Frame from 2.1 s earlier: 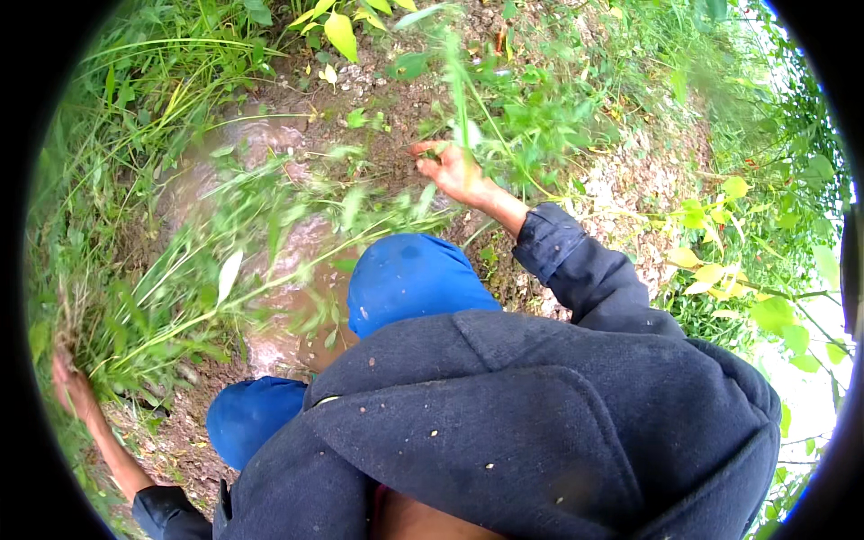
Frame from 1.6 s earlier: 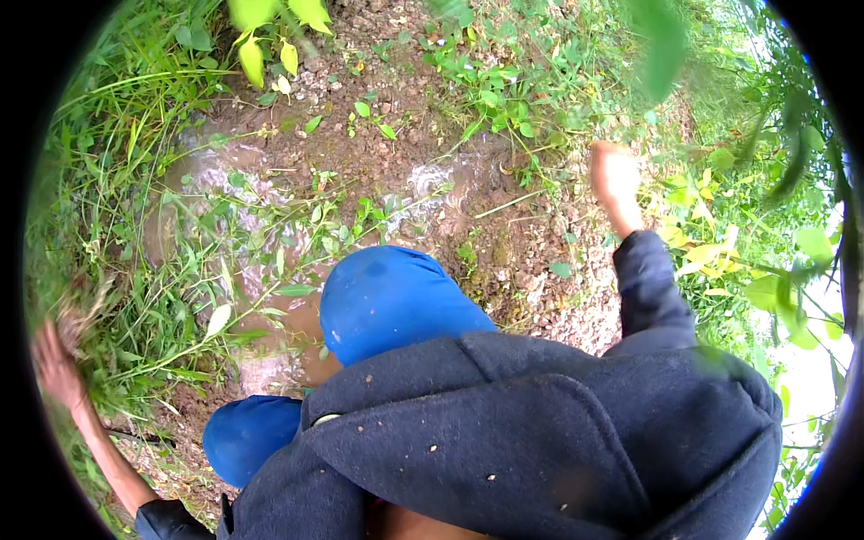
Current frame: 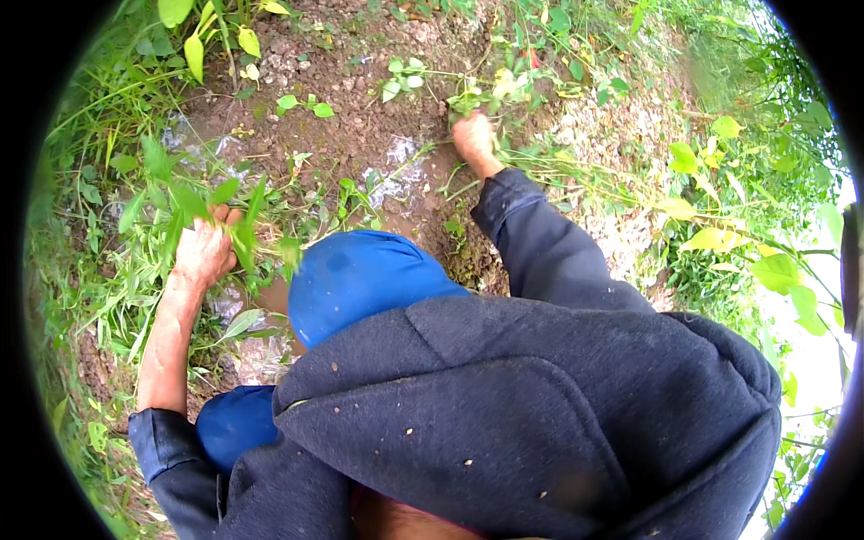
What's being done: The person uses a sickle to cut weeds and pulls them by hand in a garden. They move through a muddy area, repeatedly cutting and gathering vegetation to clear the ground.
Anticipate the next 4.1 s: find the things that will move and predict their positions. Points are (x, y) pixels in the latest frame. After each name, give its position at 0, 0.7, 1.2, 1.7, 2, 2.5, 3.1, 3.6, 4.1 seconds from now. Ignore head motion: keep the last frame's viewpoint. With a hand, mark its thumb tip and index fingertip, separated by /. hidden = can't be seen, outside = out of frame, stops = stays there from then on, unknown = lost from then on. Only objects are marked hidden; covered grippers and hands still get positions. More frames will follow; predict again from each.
bunch of narrow-leaved weeds: (196, 229) (201, 341) (179, 345) (200, 231) (195, 225) (152, 290) (138, 443) (145, 327) (144, 428)
left hand: (223, 250)/(227, 221) (189, 419)/(178, 407) (208, 404)/(198, 390) (300, 206)/(330, 166) (291, 205)/(291, 185) (225, 261)/(225, 252) (145, 429)/(140, 412) (197, 275)/(192, 245) (142, 426)/(135, 426)
right hand: (445, 133)/(447, 134) (552, 153)/(547, 130) (461, 131)/(445, 110) (424, 139)/(423, 138) (359, 143)/(343, 127) (263, 232)/(250, 221) (253, 209)/(234, 200) (364, 63)/(360, 51) (305, 29)/(308, 30)

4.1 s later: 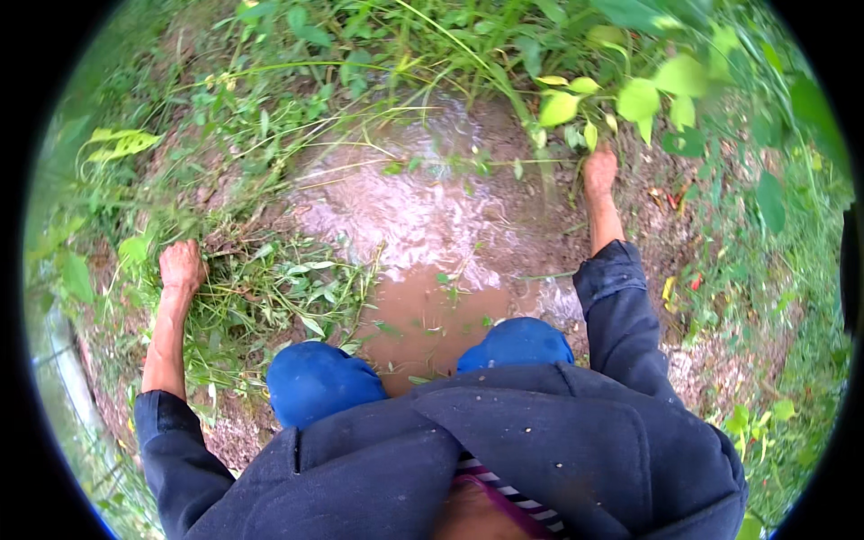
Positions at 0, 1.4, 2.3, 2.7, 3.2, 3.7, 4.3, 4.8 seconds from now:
curved metal sickle: hidden hidden hidden hidden (213, 272) (213, 272) (213, 272) (255, 202)
bunch of narrow-leaved weeds: (203, 270) (267, 249) (258, 267) (144, 377) (179, 460) (173, 473) stops
branching weed with small white flowers: hidden hidden hidden hidden (266, 128) (252, 128) (268, 122) (274, 96)
left hand: (200, 265)/(193, 257) (352, 247)/(366, 226) (347, 252)/(347, 234) (126, 377)/(102, 355) (128, 409)/(130, 412) (229, 267)/(223, 271) (324, 183)/(341, 184) (369, 181)/(356, 186)
right hand: (581, 141)/(580, 142) (381, 160)/(380, 122) (457, 174)/(452, 161) (448, 174)/(439, 172) (457, 187)/(451, 185) (458, 190)/(452, 188) (326, 190)/(335, 175) (367, 186)/(348, 185)

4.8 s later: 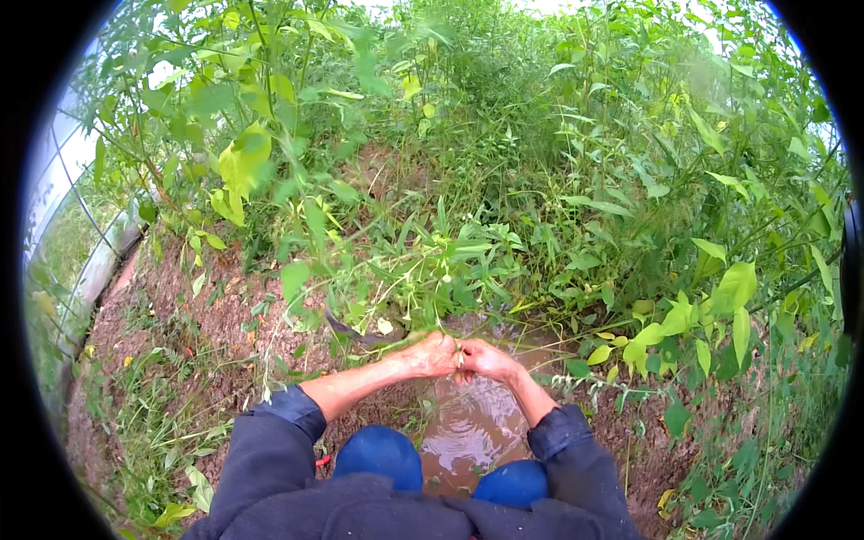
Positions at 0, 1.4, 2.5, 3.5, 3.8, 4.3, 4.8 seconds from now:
curved metal sickle: (359, 333) (457, 394) (396, 347) (402, 392) (411, 358) (428, 296) (389, 314)
branching weed with small white flowers: (425, 277) (396, 349) stops
tall broad-leaved weed: (311, 236) (331, 272) (249, 352) (231, 340) (234, 329) (175, 299) (243, 427)
left hand: (461, 358)/(450, 359) (366, 313)/(368, 295) (347, 358)/(343, 350) (304, 359)/(304, 355) (295, 364)/(296, 361) (172, 317)/(170, 320) (275, 427)/(275, 432)
right hand: (457, 361)/(445, 356) (485, 407)/(482, 417) (416, 372)/(430, 382) (418, 386)/(431, 400) (414, 377)/(423, 390) (435, 339)/(436, 359) (400, 354)/(410, 372)

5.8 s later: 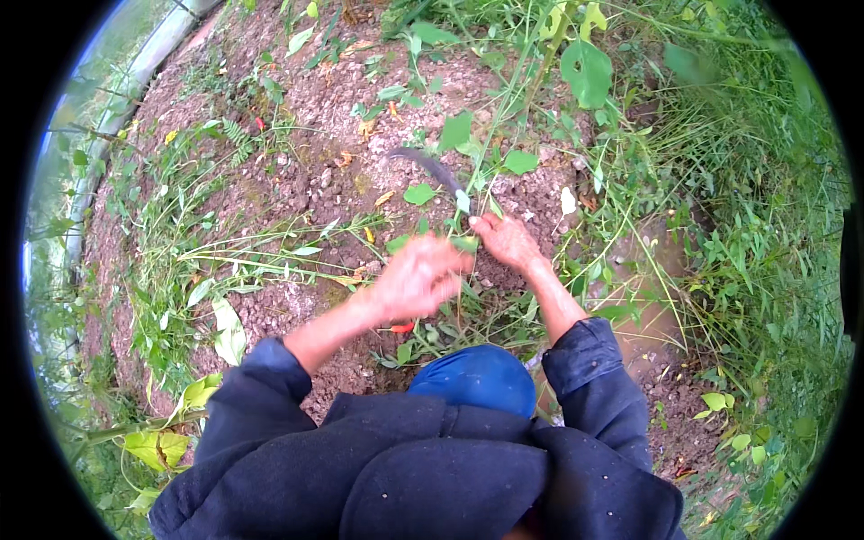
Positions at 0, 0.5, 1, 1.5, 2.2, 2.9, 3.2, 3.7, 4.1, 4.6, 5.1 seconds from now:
curved metal sickle: (440, 174) (479, 230) (650, 204) (693, 294) (680, 202) (576, 133) (533, 113) stops
branching weed with small white flowers: (601, 223) (601, 223) (601, 223) (601, 223) (603, 239) (594, 233) (589, 234) (586, 230) (581, 233) (616, 181) (681, 213)
tall broad-leaved weed: (486, 155) (328, 232) (331, 248) (331, 248) (331, 248) (331, 248) (331, 248) hidden hidden hidden hidden
bunch of long grassy weeds with reddish roots: hidden hidden hidden hidden hidden hidden hidden hidden (701, 318) (710, 311) (704, 284)
left hand: (454, 289)/(466, 278) (275, 208)/(267, 207) (319, 134)/(320, 103) (372, 169)/(367, 164) (559, 283)/(579, 251) (545, 256)/(550, 252) (543, 256)/(545, 252) (523, 251)/(537, 238) (511, 245)/(529, 231) (566, 179)/(560, 164) (630, 194)/(677, 174)
right hand: (479, 220)/(486, 228) (536, 281)/(542, 292) (639, 277)/(629, 293) (672, 345)/(661, 355) (654, 275)/(650, 278) (571, 118)/(570, 130) (627, 227)/(628, 242) (669, 387)/(680, 397) (669, 352)/(693, 357) (695, 322)/(692, 322) (672, 303)/(697, 299)

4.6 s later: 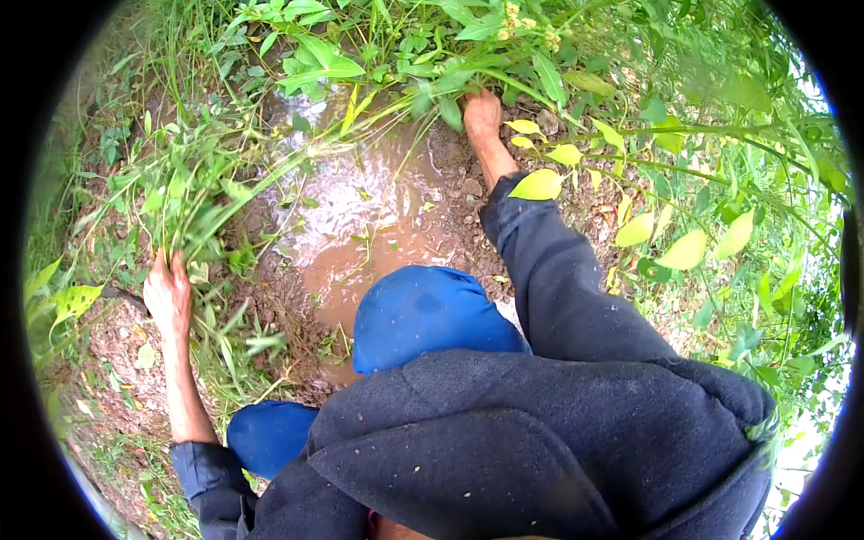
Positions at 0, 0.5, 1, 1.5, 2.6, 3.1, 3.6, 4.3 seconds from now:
branching weed with small white flowers: (189, 196) (197, 179) (197, 179) (197, 179) (197, 179) hidden hidden hidden
bunch of long grassy weeds with reddish roots: (452, 67) (415, 56) (300, 102) (266, 160) (209, 286) (250, 219) (201, 234) (228, 240)
tuft of long green grass: hidden hidden hidden (403, 36) (422, 33) (422, 33) (417, 15) (386, 6)
left hand: (178, 261)/(167, 255) (181, 225)/(152, 169) (353, 132)/(387, 92) (327, 154)/(363, 104) (246, 285)/(265, 231) (308, 223)/(332, 171) (216, 240)/(217, 228) (266, 241)/(262, 228)
right hand: (449, 99)/(449, 99) (405, 115)/(427, 75) (347, 117)/(338, 104) (377, 78)/(385, 94) (320, 126)/(310, 114) (305, 202)/(302, 209) (415, 60)/(431, 49) (395, 41)/(405, 9)

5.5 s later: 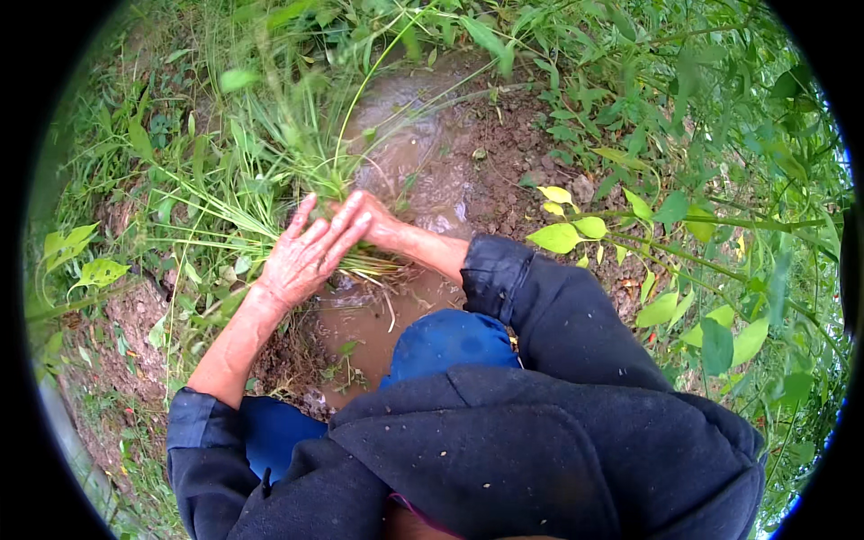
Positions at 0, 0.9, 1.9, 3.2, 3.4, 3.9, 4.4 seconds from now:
bunch of long grassy weeds with reddish roots: (304, 223) (222, 242) (178, 392) (204, 330) (211, 327) (208, 354) (167, 405)
left hand: (327, 250)/(364, 216) (242, 258)/(242, 238) (198, 407)/(192, 390) (234, 332)/(234, 304) (255, 314)/(267, 272) (219, 384)/(212, 350) (189, 412)/(183, 392)
right hand: (330, 218)/(329, 222) (402, 93)/(390, 69) (312, 182)/(319, 159) (290, 195)/(286, 172) (307, 188)/(308, 184) (270, 277)/(242, 253) (298, 194)/(308, 188)

